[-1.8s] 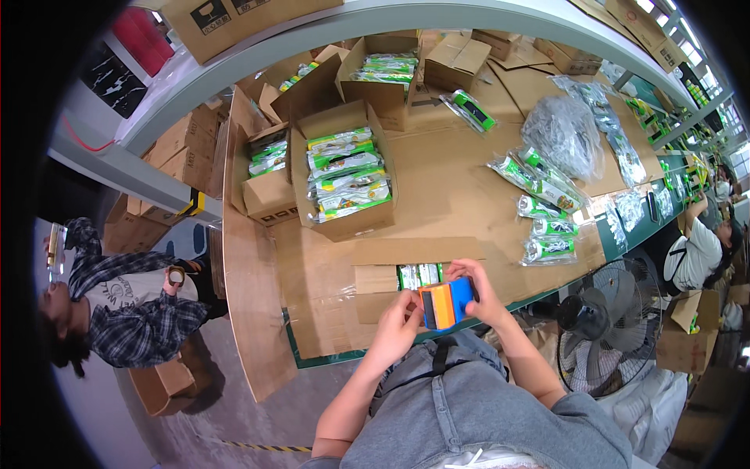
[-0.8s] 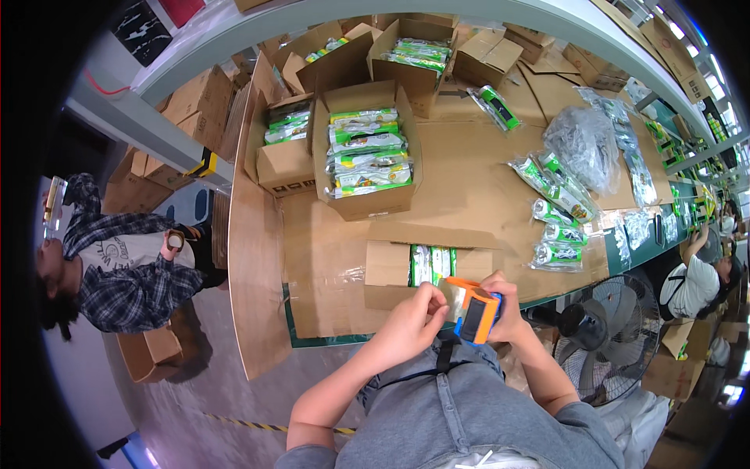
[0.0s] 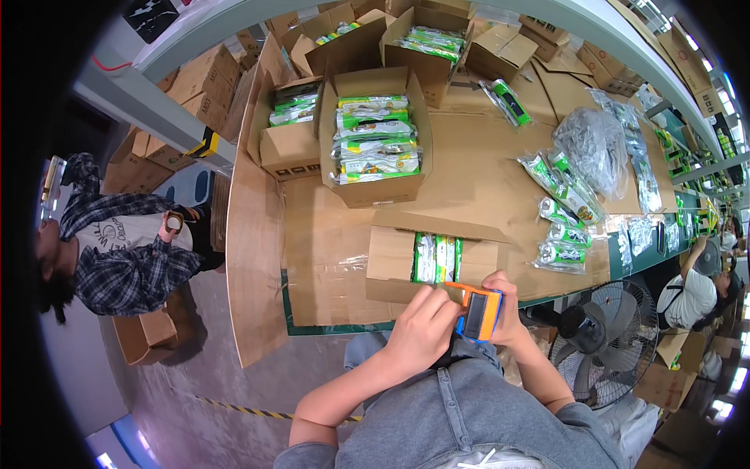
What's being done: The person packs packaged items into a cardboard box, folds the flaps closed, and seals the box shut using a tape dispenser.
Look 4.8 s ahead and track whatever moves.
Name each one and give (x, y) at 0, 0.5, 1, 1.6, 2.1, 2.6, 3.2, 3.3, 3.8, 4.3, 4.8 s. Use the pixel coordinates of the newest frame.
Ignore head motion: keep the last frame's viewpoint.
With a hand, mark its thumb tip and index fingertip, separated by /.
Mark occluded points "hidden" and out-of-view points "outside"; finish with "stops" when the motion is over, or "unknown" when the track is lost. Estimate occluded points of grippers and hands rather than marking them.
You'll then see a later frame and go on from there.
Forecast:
blue and orange tape dispenser: (478, 312) (491, 303) (473, 302) (452, 320) (443, 311) (451, 300) (432, 296) (431, 289) (433, 293) (416, 300) (419, 294)
left hand: (455, 315)/(458, 312) (444, 306)/(440, 306) (455, 311)/(447, 310) (424, 296)/(419, 300) (426, 268)/(421, 270) (397, 266)/(392, 268) (415, 281)/(403, 282) (419, 287)/(408, 288) (432, 330)/(431, 331) (420, 342)/(419, 344) (410, 290)/(407, 284)
right hand: (460, 321)/(489, 285) (477, 341)/(500, 276) (464, 342)/(478, 281) (456, 352)/(454, 298) (444, 335)/(459, 289) (447, 326)/(472, 285) (423, 314)/(452, 275) (417, 311)/(450, 272) (422, 316)/(463, 281) (417, 322)/(450, 297) (417, 317)/(435, 279)

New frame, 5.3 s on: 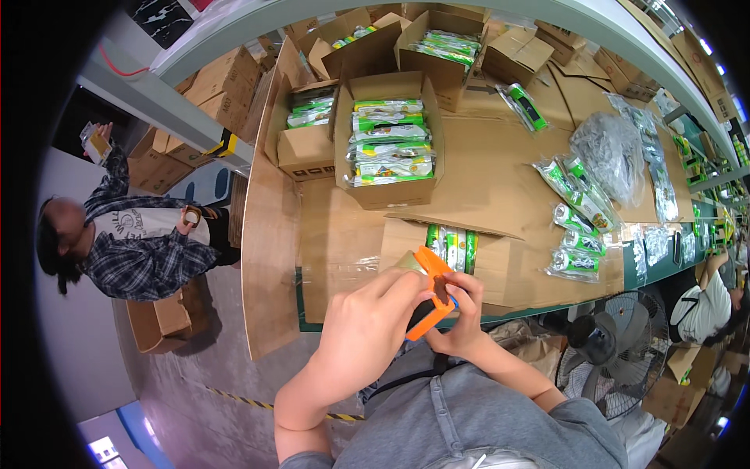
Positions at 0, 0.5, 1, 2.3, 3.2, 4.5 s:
blue and orange tape dispenser: (430, 292) (430, 296) (441, 296) (445, 304) (445, 317) (462, 295)
left hand: (422, 298)/(418, 290) (401, 309)/(397, 294) (422, 289)/(422, 268) (405, 290)/(394, 302) (391, 342)/(382, 342) (300, 259)/(315, 271)
right hand: (422, 317)/(450, 286) (423, 322)/(450, 294) (430, 321)/(453, 296) (446, 326)/(456, 284) (470, 334)/(464, 295) (485, 319)/(475, 271)

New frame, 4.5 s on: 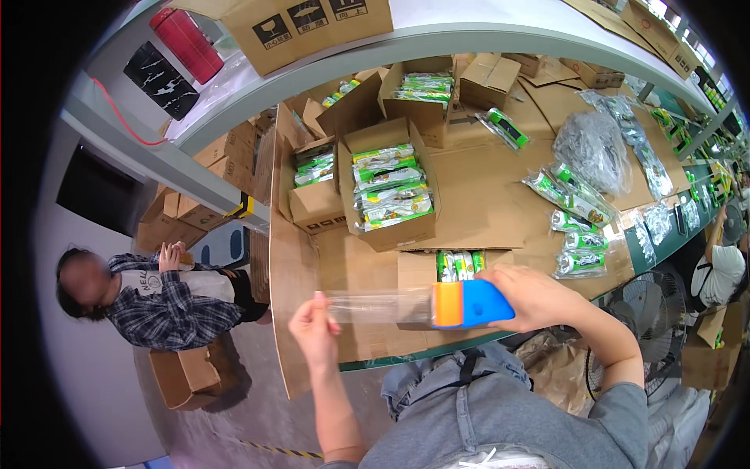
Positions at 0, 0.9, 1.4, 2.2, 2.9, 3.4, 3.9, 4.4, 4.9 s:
blue and orange tape dispenser: (472, 304) (394, 247) (408, 243) (461, 205) (431, 248) (440, 256) (435, 265) (449, 287) (463, 289)
small cardboard box of packaged items: (457, 279) (457, 279) (463, 292) (461, 285) (457, 301) (456, 289) (456, 292) (475, 283) (454, 279)
left hand: (327, 294)/(342, 304) (365, 325)/(358, 314) (475, 321)/(480, 276) (489, 311)/(498, 266) (498, 304)/(480, 280) (500, 302)/(481, 274) (501, 302)/(482, 285) (514, 288)/(507, 275) (411, 301)/(412, 297)
right hand: (497, 322)/(480, 280) (430, 265)/(402, 210) (436, 266)/(413, 210) (476, 230)/(473, 184) (451, 262)/(437, 223) (459, 265)/(446, 248) (455, 273)/(441, 255) (467, 297)/(450, 260) (476, 300)/(461, 266)

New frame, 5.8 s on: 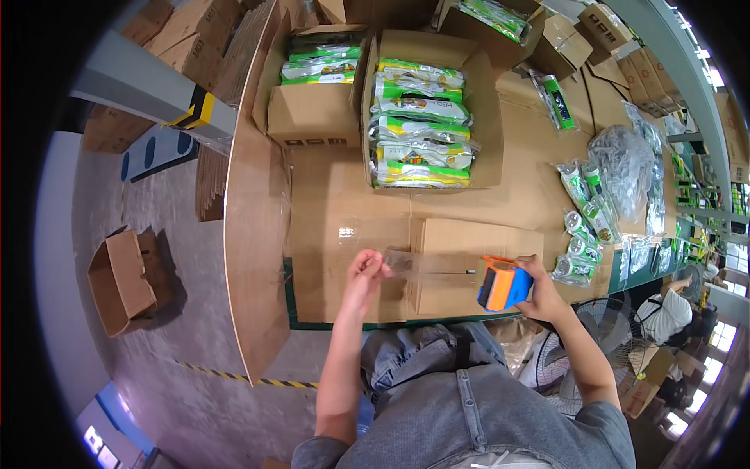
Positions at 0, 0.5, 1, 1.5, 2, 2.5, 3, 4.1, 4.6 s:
blue and orange tape dispenser: (505, 284) (508, 285) (506, 284) (503, 282) (484, 290) (477, 280) (475, 262) (472, 249) (460, 267)
small cardboard box of packaged items: (478, 269) (478, 269) (478, 269) (480, 272) (475, 275) (487, 258) (506, 262) hidden hidden
left hand: (375, 254)/(377, 258) (400, 252)/(401, 257) (409, 258)/(405, 259) (429, 282)/(409, 242) (484, 323)/(487, 293) (496, 285)/(485, 249) (509, 267)/(495, 225) unknown
right hand: (509, 300)/(517, 263) (515, 299)/(523, 265) (513, 298)/(523, 263) (510, 299)/(521, 263) (509, 307)/(505, 264) (498, 297)/(493, 256) (493, 286)/(493, 239) (474, 275)/(489, 226) (463, 292)/(473, 248)

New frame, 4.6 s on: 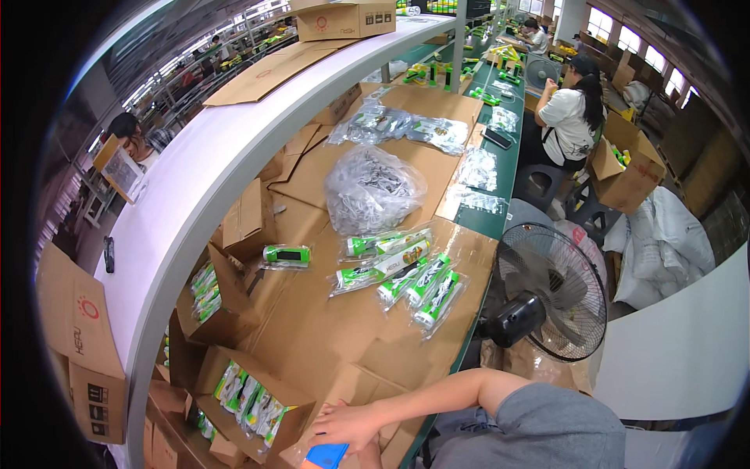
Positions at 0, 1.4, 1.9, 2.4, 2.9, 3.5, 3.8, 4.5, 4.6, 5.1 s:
blue and orange tape dispenser: (326, 455) (319, 437) (324, 431) (292, 451) (315, 441) outside (300, 459) (329, 416) (327, 411) (333, 419)
small cardboard box of packaged items: hidden (358, 420) (344, 418) (351, 415) (346, 414) (336, 425) (344, 415) stops
right hand: (354, 455)/(315, 445) (345, 435)/(308, 423) (347, 423)/(312, 417) (310, 444)/(275, 439) (333, 432)/(297, 429) (308, 468)/(272, 460) (319, 453)/(281, 450) (340, 413)/(319, 397) (324, 410)/(319, 391) (348, 417)/(318, 409)

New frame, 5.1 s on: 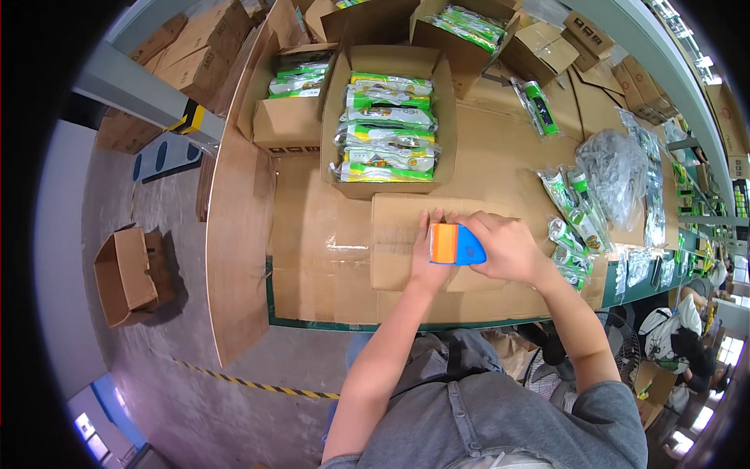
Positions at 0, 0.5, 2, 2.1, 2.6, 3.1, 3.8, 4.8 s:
blue and orange tape dispenser: (457, 244) (456, 225) (456, 282) (448, 287) (426, 303) (418, 255) (377, 199) (363, 132)
small cardboard box of packaged items: (443, 244) (439, 244) (410, 272) (409, 273) (417, 266) (415, 270) (420, 277) (419, 271)
left hand: (462, 245)/(460, 221) (450, 306)/(453, 289) (364, 281)/(355, 272) (360, 279)/(351, 271) (396, 280)/(364, 260) (441, 298)/(442, 276) (444, 285)/(444, 262) (438, 287)/(439, 266)
right hand: (470, 259)/(462, 220) (480, 245)/(467, 203) (466, 321)/(477, 277) (462, 327)/(473, 280) (439, 346)/(460, 307) (433, 319)/(447, 273) (380, 194)/(369, 180) (480, 188)/(471, 186)

